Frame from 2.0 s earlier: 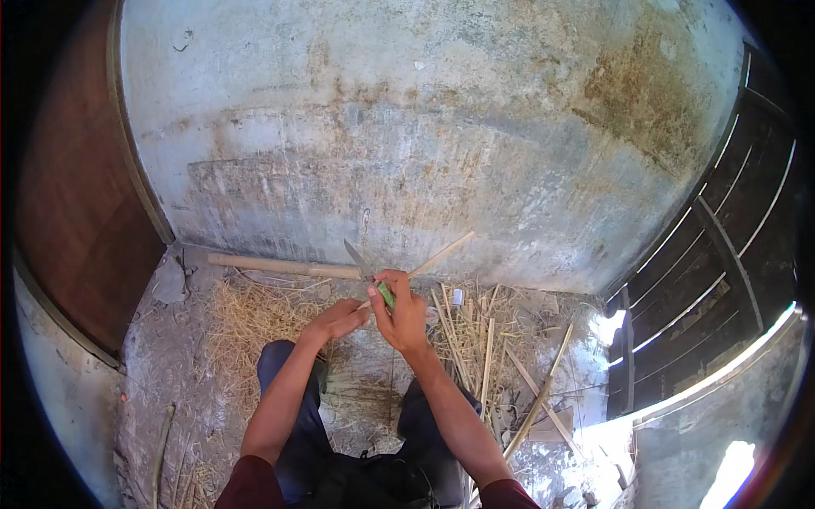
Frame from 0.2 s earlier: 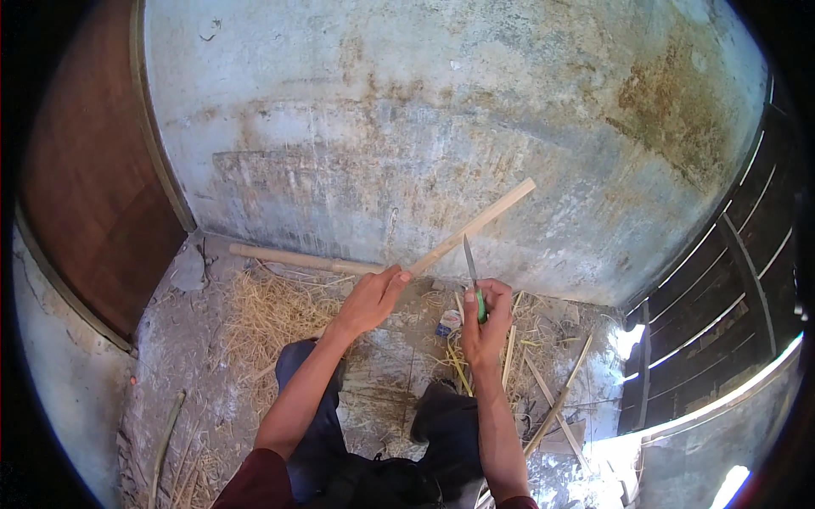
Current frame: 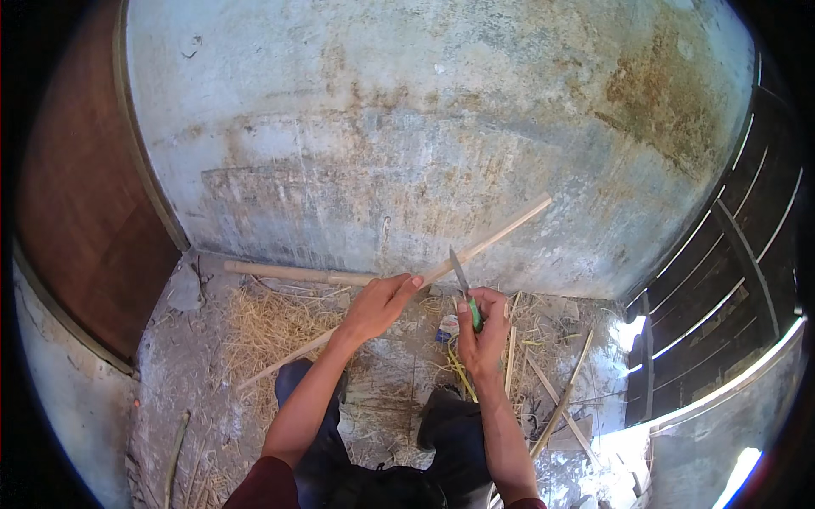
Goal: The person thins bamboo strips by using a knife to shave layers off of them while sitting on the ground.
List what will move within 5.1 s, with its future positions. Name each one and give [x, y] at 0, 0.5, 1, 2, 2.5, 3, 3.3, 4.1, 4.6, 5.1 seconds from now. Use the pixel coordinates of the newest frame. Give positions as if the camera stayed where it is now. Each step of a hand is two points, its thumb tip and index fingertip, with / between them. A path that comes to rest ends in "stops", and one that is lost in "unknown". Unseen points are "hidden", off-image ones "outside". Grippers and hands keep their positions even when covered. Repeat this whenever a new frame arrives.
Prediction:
green-handled knife: [465, 288] [425, 296] [406, 296] [424, 293] [416, 296] [423, 293] [408, 302] [408, 304] [410, 299] [523, 267]
long flat bamboo strip: [414, 285] [387, 306] [373, 308] [382, 308] [381, 308] [383, 308] [383, 310] [386, 314] [376, 314] [359, 298]
left hand: [417, 278]/[407, 296] [402, 298]/[389, 310] [392, 301]/[381, 311] [397, 305]/[383, 314] [394, 304]/[395, 303] [395, 308]/[392, 303] [398, 311]/[394, 305] [397, 316]/[399, 312] [396, 313]/[393, 308] [366, 294]/[373, 300]
right hand: [461, 304]/[474, 293] [427, 312]/[434, 302] [412, 309]/[417, 305] [420, 305]/[428, 306] [417, 309]/[422, 307] [425, 305]/[430, 303] [412, 314]/[416, 310] [416, 317]/[420, 319] [422, 312]/[428, 319] [519, 275]/[519, 283]

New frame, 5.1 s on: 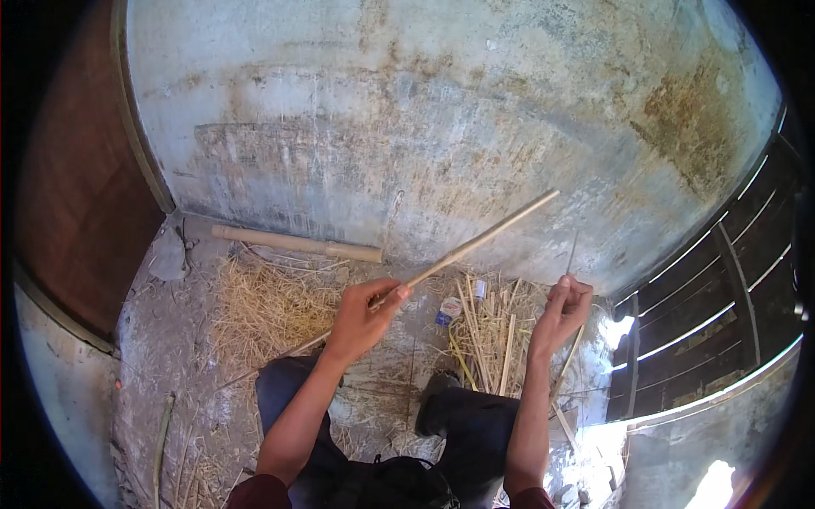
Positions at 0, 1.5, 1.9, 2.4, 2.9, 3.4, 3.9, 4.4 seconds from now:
green-handled knife: [568, 271] [540, 275] [485, 288] [478, 292] [490, 290] [494, 288] [494, 283] [540, 268]
long flat bamboo strip: [397, 291] [399, 313] [406, 312] [400, 314] [404, 316] [393, 319] [386, 321] [364, 323]
left hand: [409, 288]/[410, 293] [421, 310]/[414, 314] [422, 303]/[412, 318] [431, 312]/[403, 319] [439, 314]/[404, 324] [441, 311]/[406, 323] [440, 311]/[404, 323] [423, 308]/[390, 314]
right hand: [564, 279]/[562, 286] [535, 284]/[540, 288] [487, 299]/[498, 297] [476, 302]/[487, 306] [490, 300]/[499, 311] [497, 295]/[507, 310] [497, 294]/[505, 302] [557, 276]/[558, 287]

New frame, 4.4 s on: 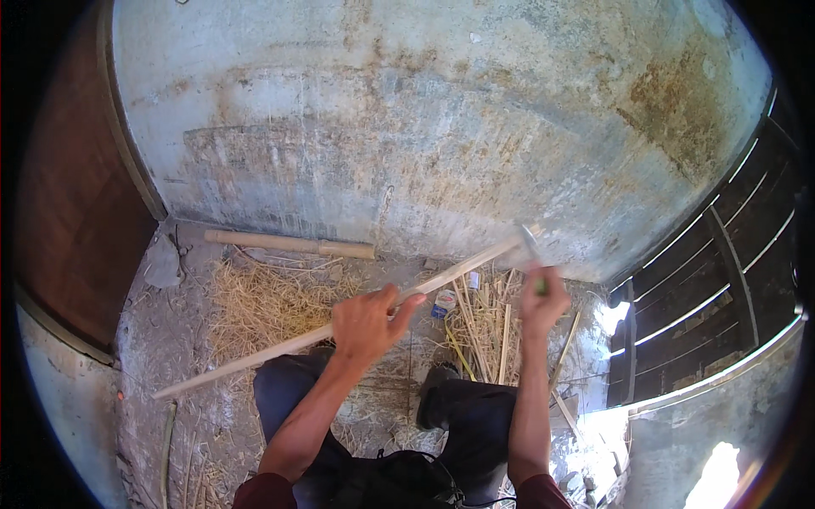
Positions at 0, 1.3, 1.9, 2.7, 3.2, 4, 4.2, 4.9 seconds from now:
green-handled knife: [534, 257] [475, 282] [470, 281] [441, 291] [433, 295] stops
long flat bamboo strip: [362, 317] [377, 313] [362, 327] [399, 339] [404, 344] stops
left hand: [419, 300]/[387, 307] [418, 296]/[397, 314] [428, 300]/[398, 316] [414, 328]/[402, 336] [424, 329]/[411, 333] [409, 335]/[401, 338] [408, 335]/[400, 336] [413, 341]/[403, 343]
right hand: [551, 264]/[552, 275] [477, 294]/[477, 283] [472, 289]/[471, 278] [445, 299]/[444, 297] [443, 307]/[437, 297] [433, 311]/[427, 300] stops

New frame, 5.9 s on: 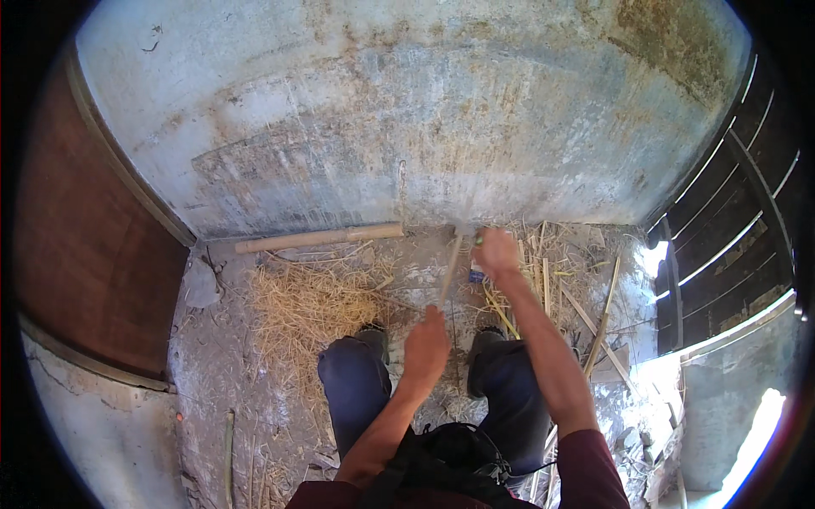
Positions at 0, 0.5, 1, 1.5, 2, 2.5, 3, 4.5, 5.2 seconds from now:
green-handled knife: [472, 234] [484, 236] [503, 224] [515, 214] [454, 268] [447, 275] [444, 275] [472, 246] [530, 236]
long flat bamboo strip: [430, 333] [433, 337] [434, 352] [422, 329] [426, 324] [428, 315] [430, 315] [433, 323] [434, 343]
left hand: [442, 316]/[433, 318] [447, 325]/[438, 326] [448, 339]/[438, 338] [434, 317]/[425, 325] [442, 311]/[432, 323] [441, 302]/[437, 315] [438, 300]/[432, 314] [446, 311]/[436, 321] [450, 322]/[439, 330]
right hand: [474, 251]/[473, 246] [490, 246]/[489, 240] [510, 239]/[512, 235] [512, 229]/[512, 224] [464, 272]/[455, 264] [453, 278]/[451, 276] [451, 280]/[448, 277] [481, 253]/[482, 247] [529, 239]/[533, 241]

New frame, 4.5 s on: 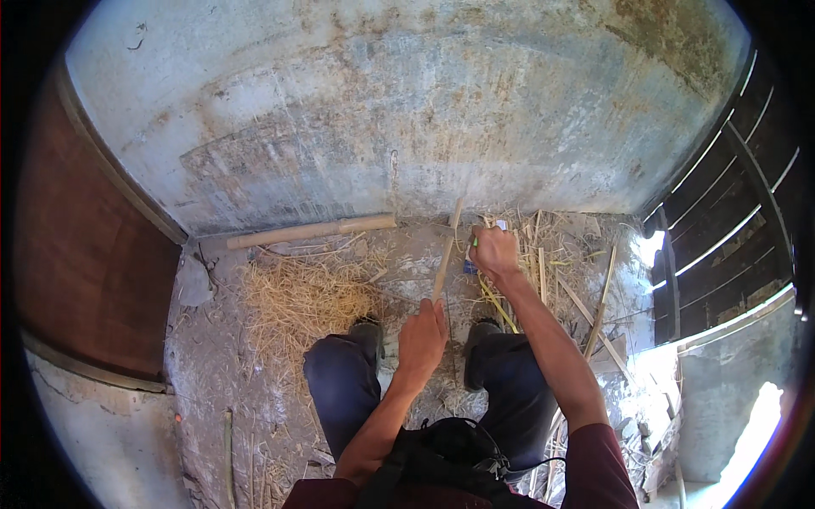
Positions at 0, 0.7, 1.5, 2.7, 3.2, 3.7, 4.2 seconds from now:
green-handled knife: [469, 238] [527, 227] [477, 225] [453, 255] [442, 266] [439, 273] [431, 274]
long flat bamboo strip: [429, 318] [431, 338] [420, 334] [423, 321] [422, 320] [422, 317] [415, 314]
left hand: [443, 305]/[432, 316] [447, 317]/[436, 325] [441, 308]/[429, 318] [441, 306]/[436, 314] [431, 301]/[438, 312] stops
right hand: [477, 245]/[478, 238] [526, 230]/[531, 232] [477, 237]/[489, 218] [459, 262]/[469, 249] [449, 272]/[458, 259] [444, 279]/[454, 265] [434, 279]/[450, 273]

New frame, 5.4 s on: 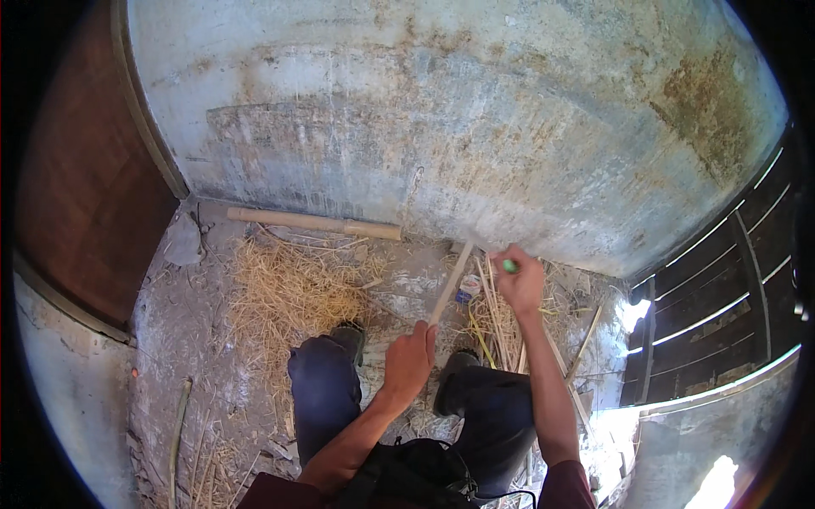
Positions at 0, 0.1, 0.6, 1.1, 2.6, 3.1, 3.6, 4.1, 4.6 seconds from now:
green-handled knife: [495, 256] [506, 260] [478, 267] [456, 293] [490, 252] [498, 256] [458, 290] [456, 298] [438, 303]
long flat bamboo strip: [415, 354] [419, 343] [420, 341] [423, 337] [424, 347] [413, 341] [422, 335] [427, 335] [416, 337]
left hand: [433, 328]/[424, 334] [433, 330]/[423, 336] [432, 326]/[431, 330] [429, 320]/[441, 333] [437, 333]/[428, 334] [424, 319]/[428, 330] [434, 323]/[440, 336] [438, 321]/[439, 331] [427, 319]/[423, 330]
right hand: [490, 259]/[500, 265] [506, 259]/[515, 265] [481, 273]/[491, 276] [459, 301]/[471, 298] [497, 253]/[505, 258] [500, 264]/[508, 266] [457, 291]/[467, 289] [457, 304]/[468, 302] [442, 309]/[451, 309]

